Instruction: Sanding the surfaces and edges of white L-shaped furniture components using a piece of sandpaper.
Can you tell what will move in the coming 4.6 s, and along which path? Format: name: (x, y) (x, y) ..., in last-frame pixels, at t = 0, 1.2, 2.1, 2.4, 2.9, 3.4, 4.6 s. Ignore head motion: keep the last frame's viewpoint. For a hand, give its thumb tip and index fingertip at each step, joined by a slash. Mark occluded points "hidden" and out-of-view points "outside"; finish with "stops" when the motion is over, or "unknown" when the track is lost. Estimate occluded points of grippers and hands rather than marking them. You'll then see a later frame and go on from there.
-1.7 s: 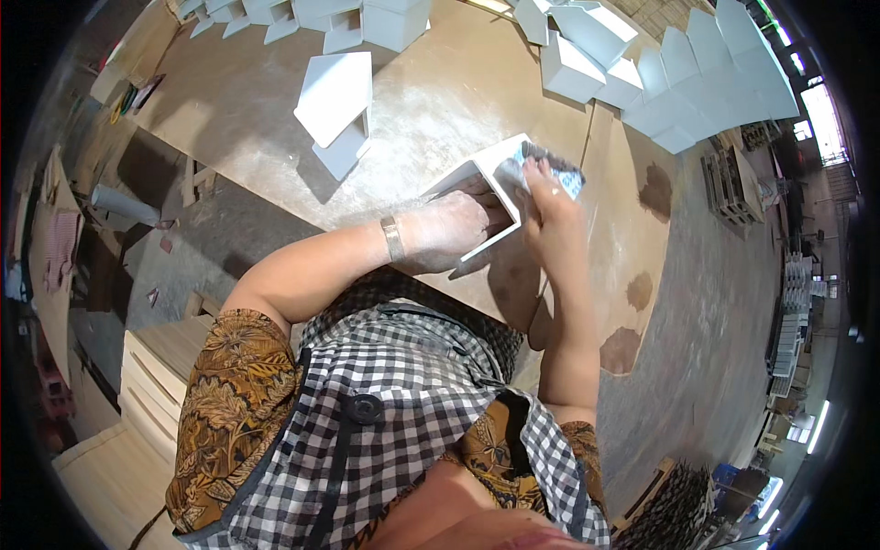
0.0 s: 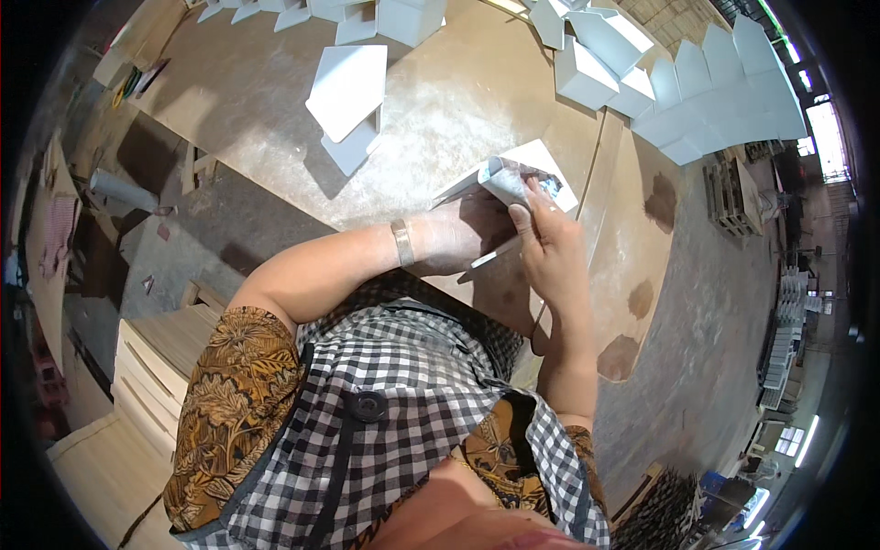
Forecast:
folded sandpaper sheet: (520, 183) (621, 204) (551, 152) (480, 162) (549, 152) (568, 157) (629, 196)
white wooden component with pointed sides: (512, 192) (525, 173) (503, 184) (524, 179) (503, 183) (508, 176) (518, 170)
left hand: (497, 256)/(525, 219) (514, 212)/(515, 215) (475, 188)/(506, 185) (483, 180)/(513, 178) (482, 205)/(503, 191) (479, 211)/(496, 196) (518, 191)/(525, 179)
right hand: (515, 210)/(519, 189) (608, 225)/(612, 211) (552, 179)/(558, 157) (481, 223)/(462, 165) (539, 190)/(540, 153) (561, 201)/(563, 162) (616, 210)/(614, 202)

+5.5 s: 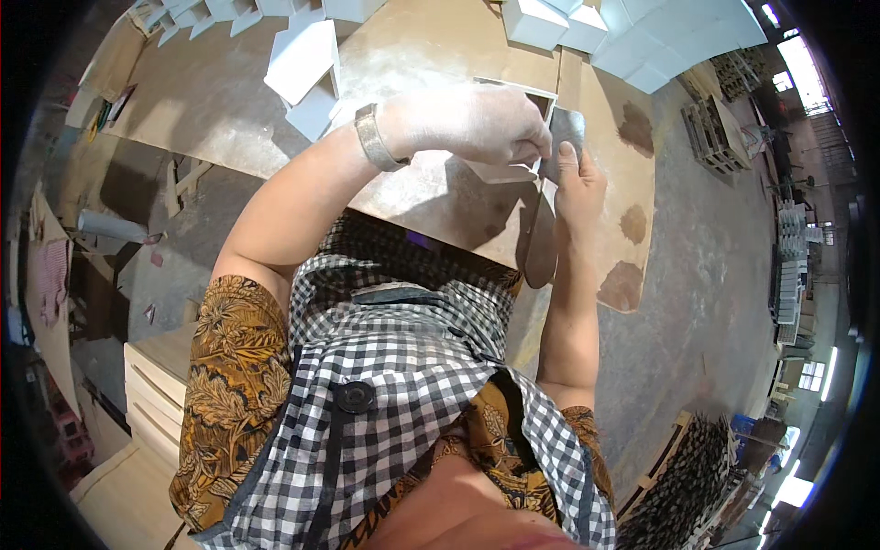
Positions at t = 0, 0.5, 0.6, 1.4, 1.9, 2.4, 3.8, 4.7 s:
folded sandpaper sheet: (565, 137) (588, 150) (591, 156) (586, 123) (592, 79) (557, 40) (574, 107) (509, 74)
white wooden component with pointed sides: (523, 121) (558, 105) (557, 109) (537, 102) (535, 126) (523, 104) (527, 111) (489, 65)
left hand: (521, 148)/(539, 155) (537, 145)/(548, 137) (533, 176)/(544, 169) (521, 146)/(542, 123) (499, 82)/(524, 100) (518, 52)/(546, 83) (540, 106)/(552, 111) (450, 51)/(485, 53)
right hand: (564, 143)/(549, 140) (585, 158)/(568, 154) (588, 169)/(570, 166) (584, 143)/(569, 140) (579, 117)/(585, 92) (550, 70)/(548, 42) (555, 127)/(556, 108) (502, 132)/(494, 92)

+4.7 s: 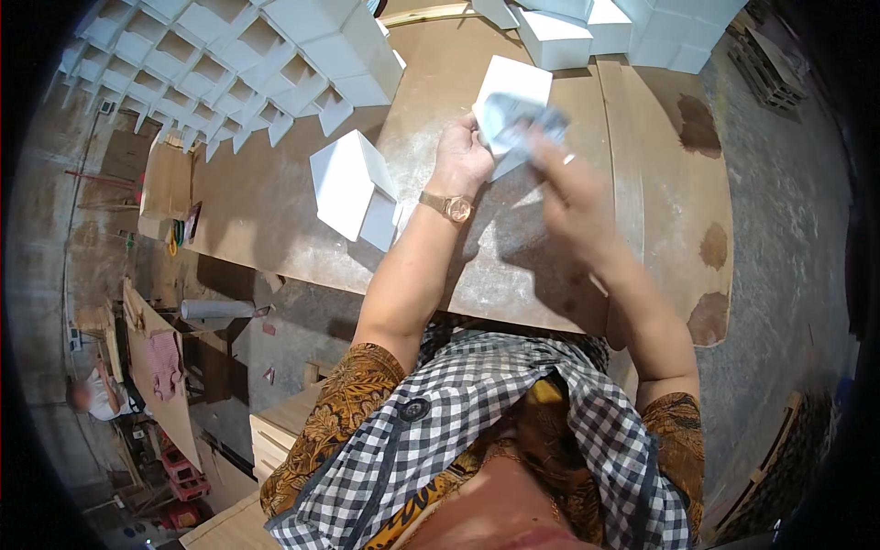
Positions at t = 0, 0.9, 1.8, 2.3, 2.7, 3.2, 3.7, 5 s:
folded sandpaper sheet: (523, 124) (554, 99) (586, 175) stops
white wooden component with pointed sides: (513, 107) (513, 115) (307, 151) (308, 155) (312, 154) (310, 158) (306, 160) (310, 149)
left hand: (473, 108)/(503, 100) (487, 98)/(512, 93) (254, 170)/(280, 139) (253, 180)/(283, 145) (256, 178)/(284, 145) (265, 223)/(287, 184) (324, 212)/(315, 211) (334, 214)/(353, 213)
right hand: (535, 181)/(514, 148) (547, 117)/(541, 116) (594, 206)/(596, 200) (593, 211)/(594, 196) (594, 210)/(595, 203) stops

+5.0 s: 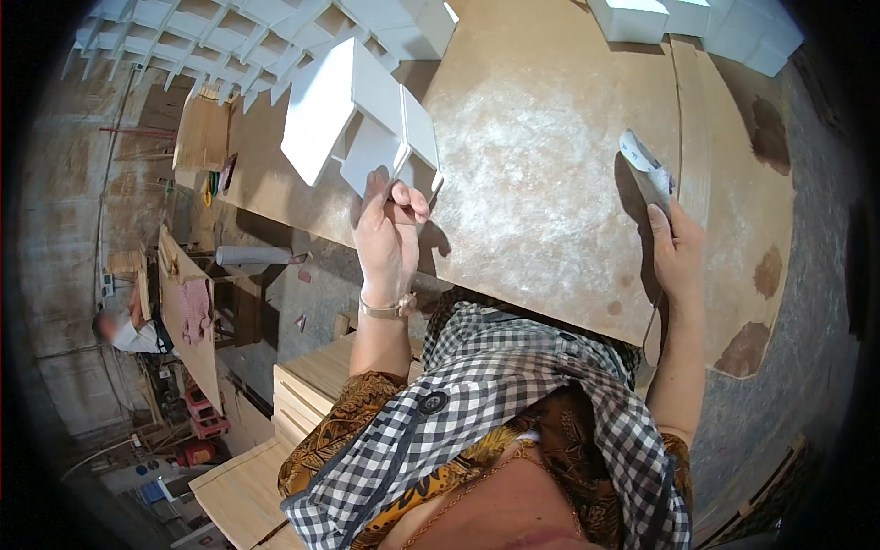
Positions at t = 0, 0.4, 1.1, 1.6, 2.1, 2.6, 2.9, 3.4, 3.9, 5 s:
folded sandpaper sheet: (646, 168) (646, 167) (642, 167) (641, 167) (639, 166) (622, 177) (613, 178) (618, 174) (659, 141) (597, 164)
white wooden component with pointed sides: (341, 110) (425, 36) outside outside outside stops
white wooden component with pointed sides: (399, 151) (466, 87) (455, 42) (454, 42) (445, 41) stops
white wooden component with pointed sides: hidden hidden hidden hidden hidden outside outside outside (594, 17) (561, 205)
left hand: (368, 178)/(389, 178) (432, 104)/(443, 105) (433, 34)/(438, 37) (432, 33)/(438, 37) (530, 73)/(536, 61) outside outside outside (558, 59)/(558, 53) (559, 252)/(584, 233)
right hand: (653, 210)/(654, 198) (654, 208)/(654, 197) (650, 206)/(652, 202) (650, 205)/(652, 197) (643, 206)/(649, 191) (623, 227)/(624, 195) (620, 226)/(621, 200) (621, 219)/(625, 194) (650, 194)/(653, 175) (621, 233)/(591, 187)

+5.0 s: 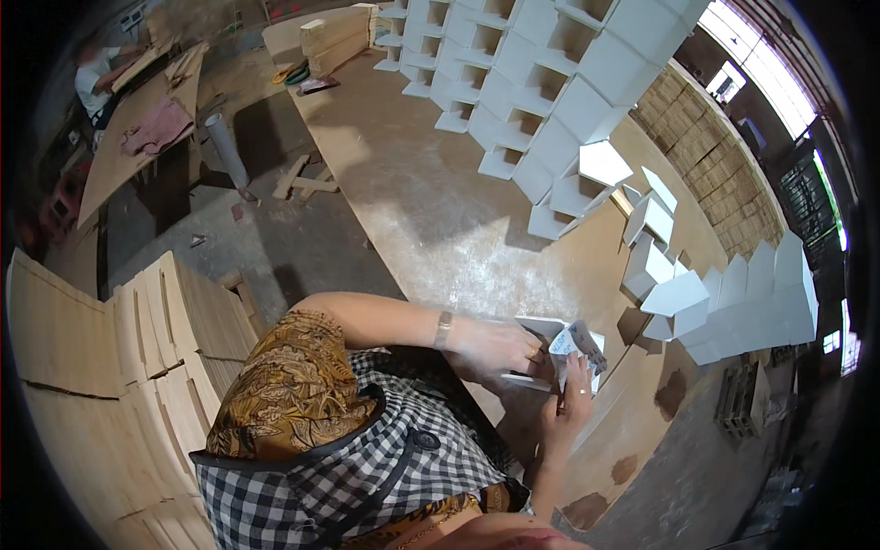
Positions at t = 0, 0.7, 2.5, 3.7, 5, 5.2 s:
folded sandpaper sheet: (577, 348) (575, 355) hidden hidden (601, 337) (560, 346)
left hand: (513, 381)/(539, 380) (555, 389)/(562, 387) (568, 375)/(577, 368) (569, 357)/(578, 348) (557, 377)/(573, 371) unknown

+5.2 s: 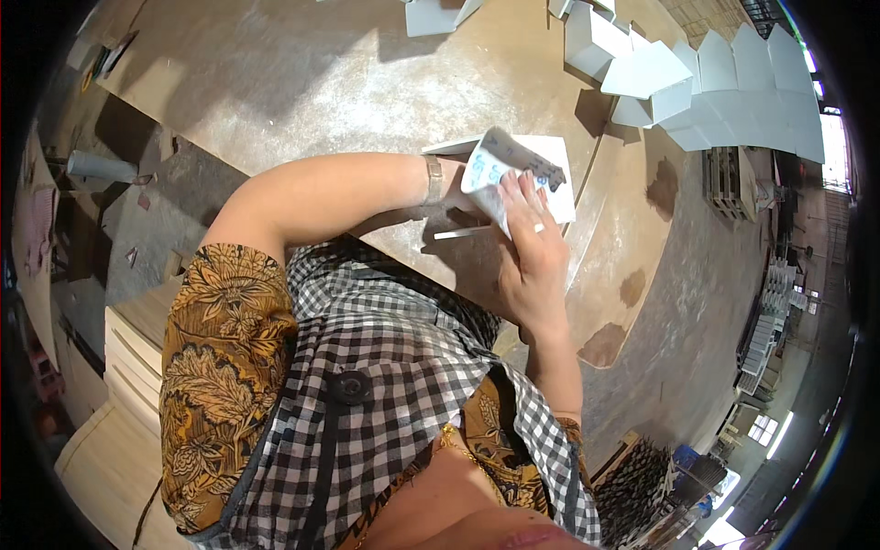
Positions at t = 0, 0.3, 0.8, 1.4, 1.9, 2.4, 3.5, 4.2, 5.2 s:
folded sandpaper sheet: (509, 168) (549, 116) (573, 140) (563, 133) (572, 189) (568, 129) (527, 121) (497, 153) (581, 177)
white wooden component with pointed sides: hidden hidden hidden hidden hidden (522, 143) (514, 195) (542, 173) (510, 177)
right hand: (511, 233)/(501, 186) (540, 162)/(537, 125) (566, 191)/(564, 153) (560, 179)/(556, 142) (572, 248)/(572, 200) (551, 182)/(558, 135) (511, 167)/(517, 132) (500, 208)/(486, 162) (564, 230)/(570, 184)

